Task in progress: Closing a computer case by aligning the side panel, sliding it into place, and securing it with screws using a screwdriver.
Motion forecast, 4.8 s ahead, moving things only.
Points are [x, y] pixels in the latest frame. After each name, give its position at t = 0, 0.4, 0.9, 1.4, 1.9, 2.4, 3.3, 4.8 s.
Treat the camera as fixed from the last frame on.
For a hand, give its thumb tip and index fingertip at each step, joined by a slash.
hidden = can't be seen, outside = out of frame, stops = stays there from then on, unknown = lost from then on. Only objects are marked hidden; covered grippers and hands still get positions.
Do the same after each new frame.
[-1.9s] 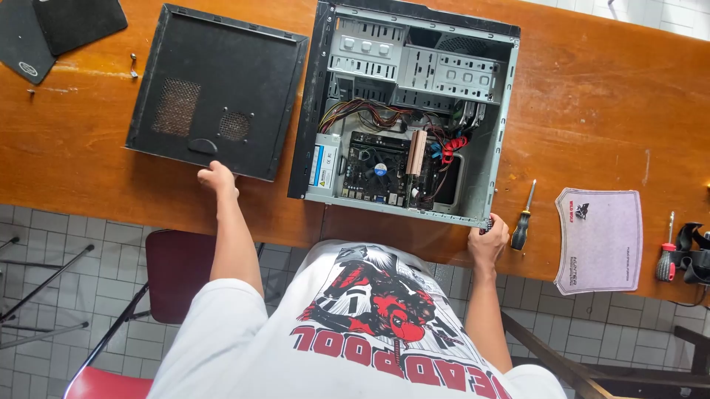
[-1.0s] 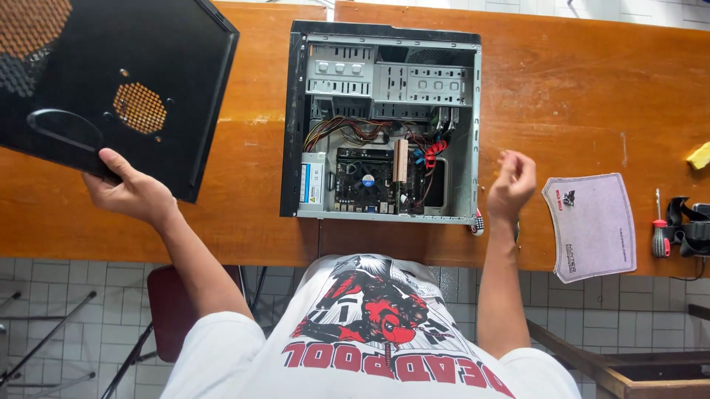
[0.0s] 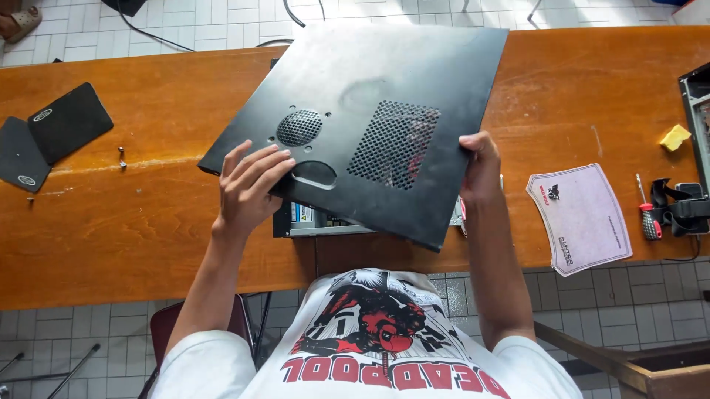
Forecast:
black vented case side panel: [366, 127] [384, 116] [391, 145] [374, 154] [369, 150] stops
left hand: [283, 168]/[296, 160] [257, 140]/[254, 124] [291, 178]/[298, 182] [289, 188]/[288, 184] [286, 186]/[282, 180] [283, 178]/[275, 165] [285, 176]/[271, 159] [286, 160]/[286, 149]
right hand: [464, 139]/[454, 135] [466, 172]/[466, 165] [476, 154]/[473, 158] [454, 147]/[459, 145] [450, 147]/[456, 143] [453, 147]/[456, 143] [443, 133]/[462, 107] [442, 113]/[451, 96]

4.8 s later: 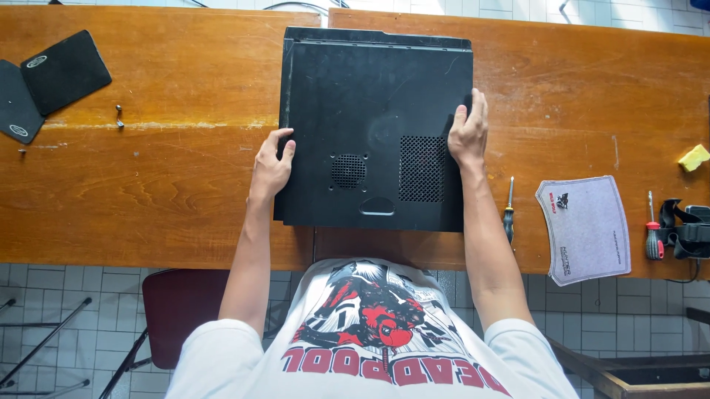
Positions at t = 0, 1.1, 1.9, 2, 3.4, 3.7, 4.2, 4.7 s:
left hand: [292, 141]/[292, 129] [297, 99]/[285, 81] [407, 81]/[404, 47] [434, 68]/[429, 36] [454, 45]/[424, 41] [445, 48]/[438, 26] [404, 121]/[403, 93] [333, 158]/[322, 130]
right hand: [462, 106]/[474, 88] [463, 105]/[462, 104] [466, 101]/[475, 122] [465, 101]/[467, 115] [471, 92]/[464, 118] [472, 90]/[463, 120] [472, 95]/[469, 107] [445, 129]/[459, 103]

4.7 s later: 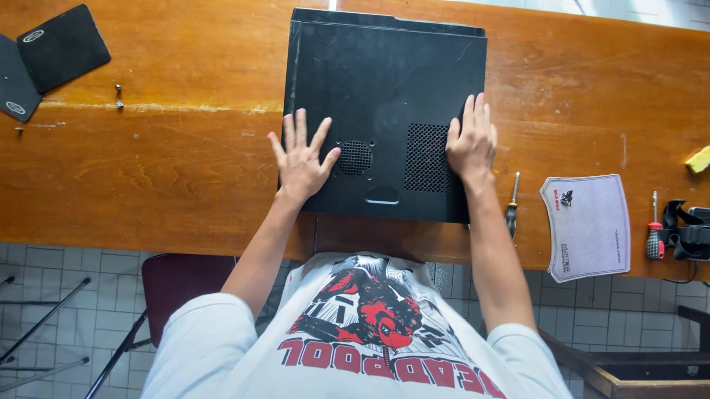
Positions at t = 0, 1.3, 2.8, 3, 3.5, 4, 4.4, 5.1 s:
black vented case side panel: [384, 122] [383, 127] [393, 124] [398, 121] [384, 73] [139, 99] [115, 119] [96, 118]
left hand: [340, 150]/[329, 120] [293, 122]/[289, 125] [347, 214]/[376, 195] [340, 187]/[365, 165] [253, 136]/[274, 114] [126, 151]/[120, 145] [99, 184]/[88, 176] [73, 198]/[61, 194]
right hand: [454, 123]/[470, 97] [464, 127]/[471, 129] [433, 223]/[422, 188] [444, 208]/[434, 184] [555, 171]/[605, 157] [467, 184]/[479, 170] [428, 145]/[429, 133] [390, 130]/[391, 123]

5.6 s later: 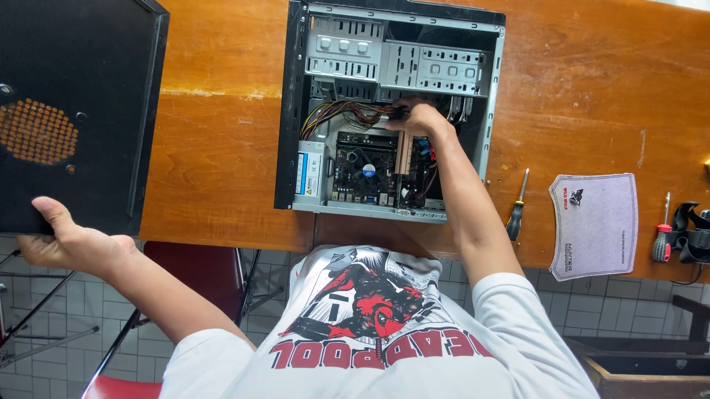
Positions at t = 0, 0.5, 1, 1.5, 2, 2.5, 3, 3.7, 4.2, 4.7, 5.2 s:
black vented case side panel: [67, 111] [66, 111] [90, 106] [113, 114] [144, 137] [166, 139] [172, 138] [178, 134] stops
multicolored power cable bundle: [349, 111] [346, 109] [340, 107] [339, 104] [337, 108] [344, 118] [339, 95] [343, 101] [348, 97] stops
left hand: [41, 200]/[24, 196] [44, 195]/[30, 197] [119, 187]/[109, 202] [147, 198]/[150, 203] [169, 206]/[173, 212] [186, 206]/[188, 220] [199, 205]/[210, 222] [244, 137]/[252, 150] [368, 132]/[362, 125] [374, 135]/[367, 123] [377, 133]/[371, 118]
right hand: [386, 127]/[392, 105] [389, 123]/[395, 127] [395, 109]/[390, 117] [390, 111]/[394, 110] [382, 100]/[388, 113] [398, 163]/[383, 153] [370, 128]/[366, 120] [374, 135]/[379, 133] [375, 133]/[381, 131] [374, 130]/[376, 133] [376, 133]/[375, 131]

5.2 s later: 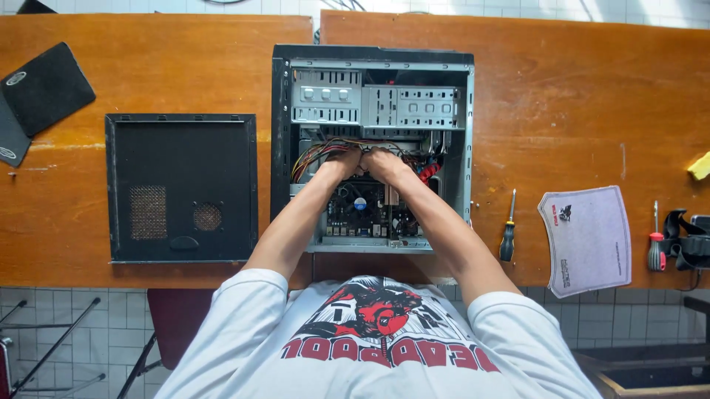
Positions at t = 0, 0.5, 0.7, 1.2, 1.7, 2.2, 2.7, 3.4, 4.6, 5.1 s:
yellow and black CPU power cable: hidden hidden hidden hidden [370, 163] [374, 170] [356, 173] [336, 189] [344, 193] [347, 195]
left hand: [368, 170]/[361, 157] [367, 172]/[360, 156] [369, 171]/[362, 154] [366, 170]/[357, 156] [349, 161]/[348, 151] [349, 151]/[348, 151] [344, 161]/[342, 157] [332, 167]/[323, 178] [353, 204]/[356, 204] [352, 208]/[355, 205]
right hand: [367, 172]/[365, 169] [368, 171]/[366, 169] [365, 171]/[365, 173] [366, 162]/[367, 165] [404, 157]/[399, 152] [387, 176]/[382, 173] [366, 177]/[363, 173] [345, 198]/[339, 185] [357, 206]/[357, 201] [358, 208]/[355, 202]

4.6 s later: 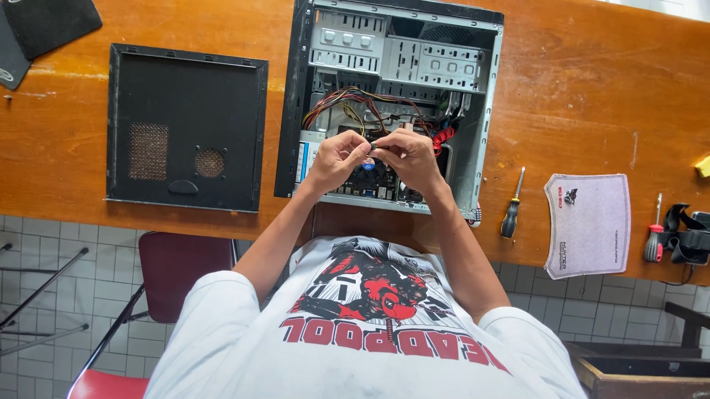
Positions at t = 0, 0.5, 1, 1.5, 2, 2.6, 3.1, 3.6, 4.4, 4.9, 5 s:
yellow and black CPU power cable: [364, 133] [366, 136] [353, 133] [354, 135] [358, 137] [359, 138] [360, 138] [360, 136] [340, 142] [342, 147] [343, 148]
left hand: [371, 144]/[374, 147] [370, 149]/[373, 147] [320, 132]/[325, 127] [317, 129]/[322, 123] [318, 129]/[323, 123] [319, 130]/[324, 124] [319, 130]/[325, 126] [319, 129]/[324, 126] [321, 130]/[328, 126] stops
right hand: [375, 148]/[375, 144] [375, 151]/[373, 145] [342, 168]/[341, 166] [339, 177]/[350, 178] [346, 175]/[350, 179] [342, 171]/[346, 178] [339, 166]/[339, 171] [341, 169]/[342, 173] [336, 124]/[332, 120] [330, 130]/[333, 134] [330, 132]/[337, 139]

